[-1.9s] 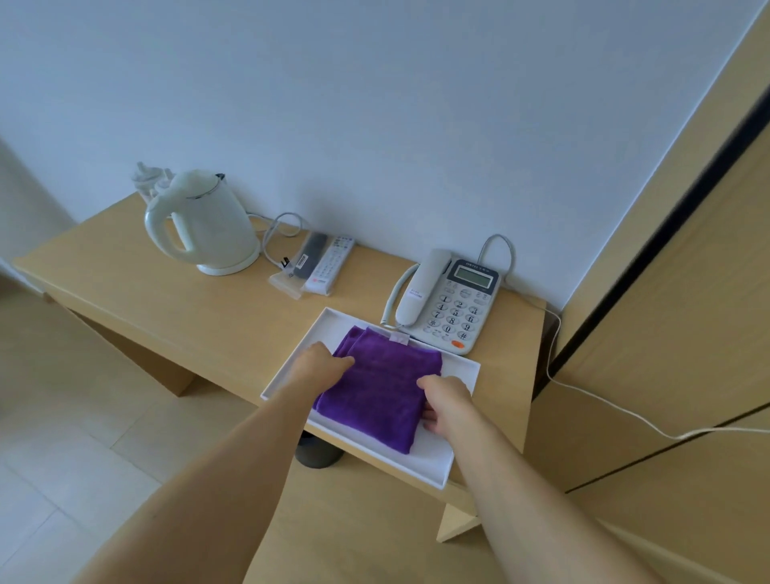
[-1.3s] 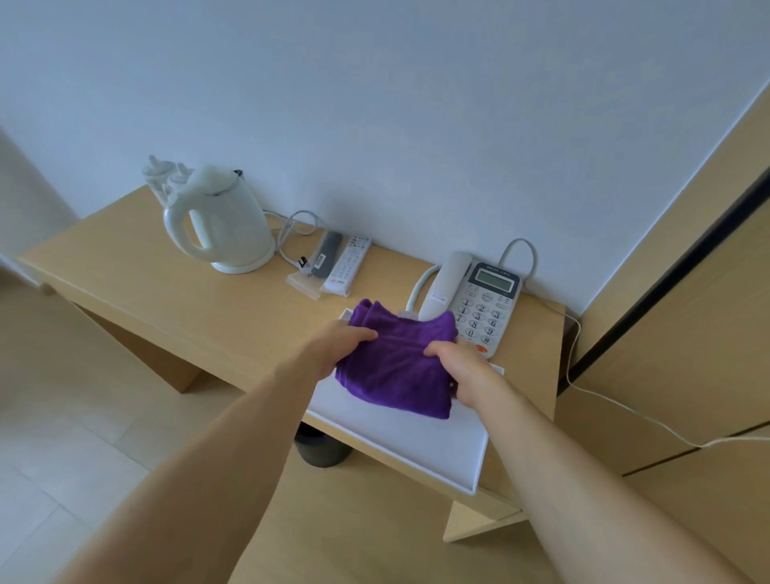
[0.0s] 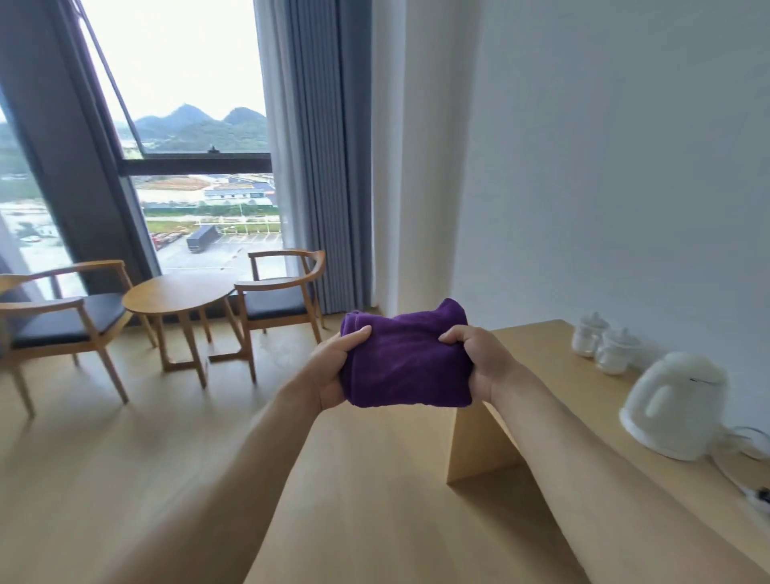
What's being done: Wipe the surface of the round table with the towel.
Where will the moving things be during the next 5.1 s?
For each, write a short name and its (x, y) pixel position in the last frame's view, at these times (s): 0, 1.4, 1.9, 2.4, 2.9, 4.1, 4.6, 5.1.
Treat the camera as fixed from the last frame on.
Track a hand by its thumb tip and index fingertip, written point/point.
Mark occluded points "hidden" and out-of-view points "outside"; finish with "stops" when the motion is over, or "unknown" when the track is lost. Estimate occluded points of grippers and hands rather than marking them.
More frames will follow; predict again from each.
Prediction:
purple towel: (405, 358) (175, 303) (164, 267) (149, 261) (145, 254) (174, 282) (177, 291) (147, 293)
left hand: (377, 333)/(377, 334) (146, 288)/(146, 288) (141, 257)/(142, 256) (128, 253)/(125, 251) (126, 246)/(125, 242) (159, 274)/(155, 271) (187, 286)/(187, 283) (160, 284)/(151, 284)
right hand: (438, 344)/(426, 336) (189, 283)/(187, 281) (177, 252)/(173, 249) (162, 247)/(156, 244) (158, 246)/(152, 241) (186, 273)/(190, 269) (199, 286)/(202, 281) (200, 285)/(203, 280)

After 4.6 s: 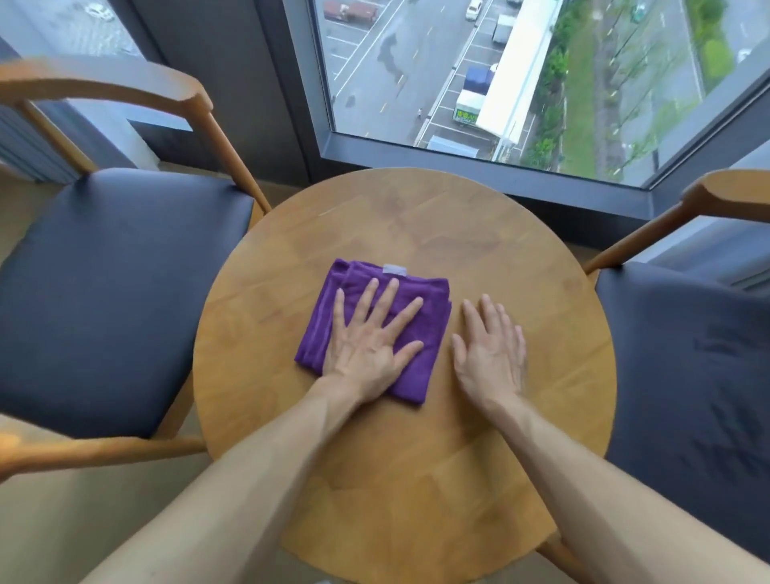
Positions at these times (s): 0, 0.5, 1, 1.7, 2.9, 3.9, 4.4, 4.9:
purple towel: (375, 330) (280, 283) (402, 268) (380, 194) (522, 255) (486, 236) (438, 279) (472, 279)
left hand: (419, 341)/(415, 296) (323, 260)/(293, 242) (430, 284)/(438, 253) (414, 188)/(397, 163) (504, 238)/(519, 233) (337, 231)/(330, 203) stops
right hand: (457, 336)/(469, 301) (460, 321)/(471, 284) (466, 325)/(487, 285) (466, 322)/(484, 284) (526, 231)/(545, 210) (443, 230)/(475, 200) (404, 291)/(416, 247) (432, 286)/(453, 243)

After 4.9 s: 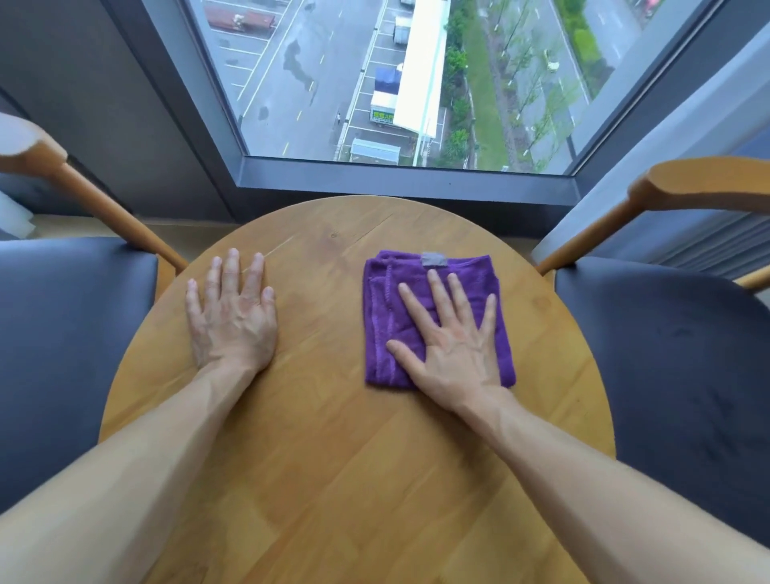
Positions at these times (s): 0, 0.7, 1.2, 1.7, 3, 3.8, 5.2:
purple towel: (437, 320) (546, 342) (400, 436) (552, 422) outside outside (289, 413)
left hand: (264, 286)/(252, 255) (381, 307)/(374, 271) (397, 309)/(380, 295) (401, 325)/(379, 280) (393, 523)/(398, 473) outside/(336, 545) (322, 437)/(319, 374)
right hand: (393, 337)/(407, 281) (517, 353)/(531, 304) (349, 460)/(371, 390) (520, 431)/(545, 379) outside/(484, 540) (466, 537)/(486, 492) (442, 419)/(434, 370)

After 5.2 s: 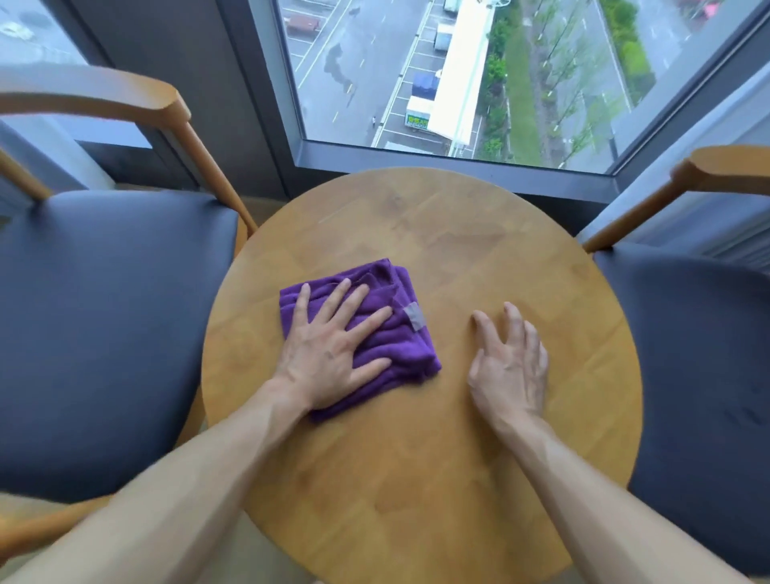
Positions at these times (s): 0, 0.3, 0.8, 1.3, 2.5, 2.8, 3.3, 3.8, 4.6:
purple towel: (357, 336) (304, 249) (440, 197) (338, 217) (428, 312) (418, 342) (406, 324) (346, 453) (554, 534)
left hand: (385, 356)/(382, 308) (343, 251)/(322, 219) (477, 200)/(469, 168) (372, 216)/(355, 191) (476, 335)/(444, 292) (422, 374)/(436, 327) (455, 344)/(420, 302) (365, 498)/(368, 432) (578, 518)/(582, 485)
right hand: (486, 356)/(481, 314) (442, 284)/(445, 255) (436, 283)/(440, 251) (435, 279)/(440, 245) (475, 266)/(466, 238) (482, 295)/(473, 262) (479, 310)/(477, 281) (425, 430)/(428, 382) (615, 549)/(615, 523)

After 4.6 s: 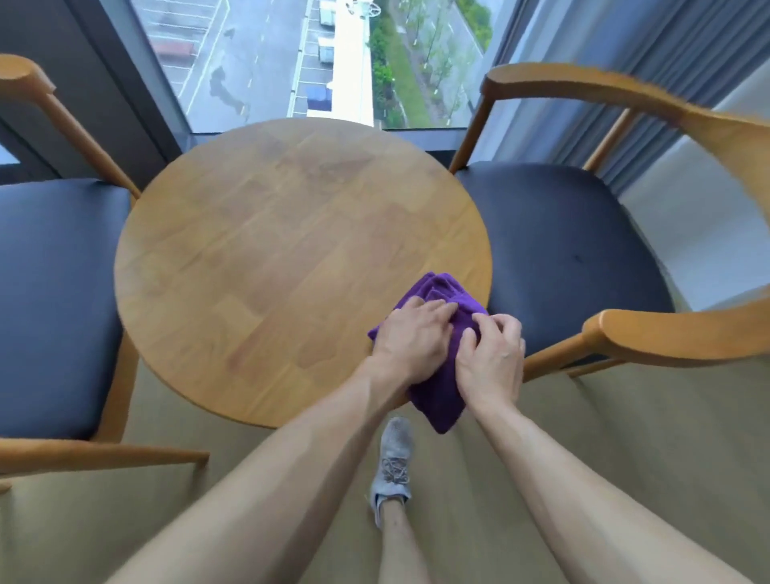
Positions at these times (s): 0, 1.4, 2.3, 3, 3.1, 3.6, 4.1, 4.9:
purple towel: (437, 344) (441, 186) (400, 159) (283, 134) (265, 138) (181, 172) (141, 232) (191, 372)
left hand: (447, 323)/(451, 307) (375, 173)/(366, 166) (444, 143)/(432, 154) (314, 106)/(293, 130) (294, 107)/(274, 133) (206, 134)/(186, 165) (144, 190)/(128, 225) (185, 344)/(140, 377)
right hand: (472, 332)/(474, 322) (427, 169)/(442, 171) (447, 149)/(449, 142) (410, 162)/(393, 142) (388, 156)/(370, 136) (259, 168)/(261, 149) (207, 231)/(206, 210) (300, 346)/(287, 319)

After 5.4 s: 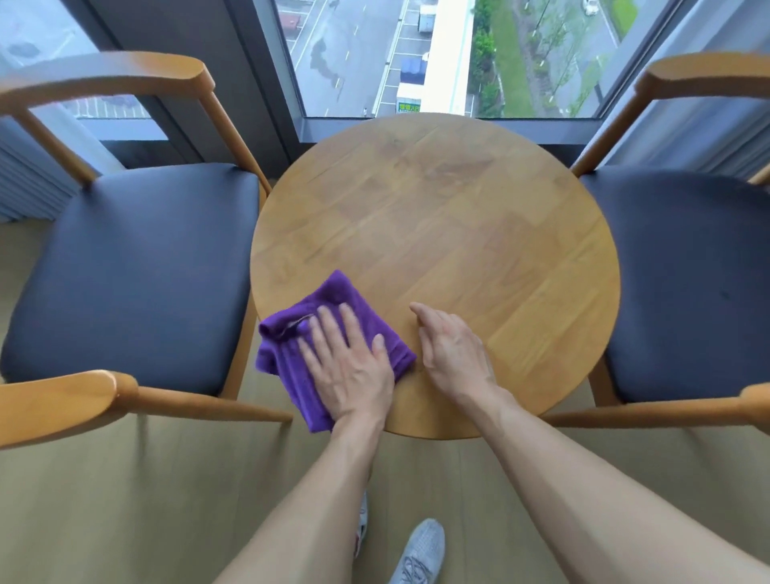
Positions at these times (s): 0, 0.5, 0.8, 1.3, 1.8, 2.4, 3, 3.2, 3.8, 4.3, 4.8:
purple towel: (332, 349) (321, 254) (331, 233) (322, 202) (374, 157) (534, 202) (335, 202) (314, 221) (541, 298) (417, 344) (481, 365)
left hand: (376, 338)/(343, 311) (352, 261)/(345, 230) (372, 218)/(345, 194) (344, 203)/(340, 177) (410, 137)/(381, 121) (569, 217)/(576, 176) (364, 202)/(357, 178) (344, 215)/(330, 193) (513, 282)/(531, 260) (337, 275)/(343, 259) (446, 304)/(449, 285)
right hand: (424, 328)/(412, 302) (449, 286)/(452, 265) (442, 244)/(447, 229) (439, 212)/(442, 198) (501, 180)/(489, 167) (569, 166)/(568, 166) (444, 218)/(450, 194) (480, 254)/(481, 225) (539, 292)/(553, 260) (381, 363)/(403, 311) (461, 371)/(484, 328)

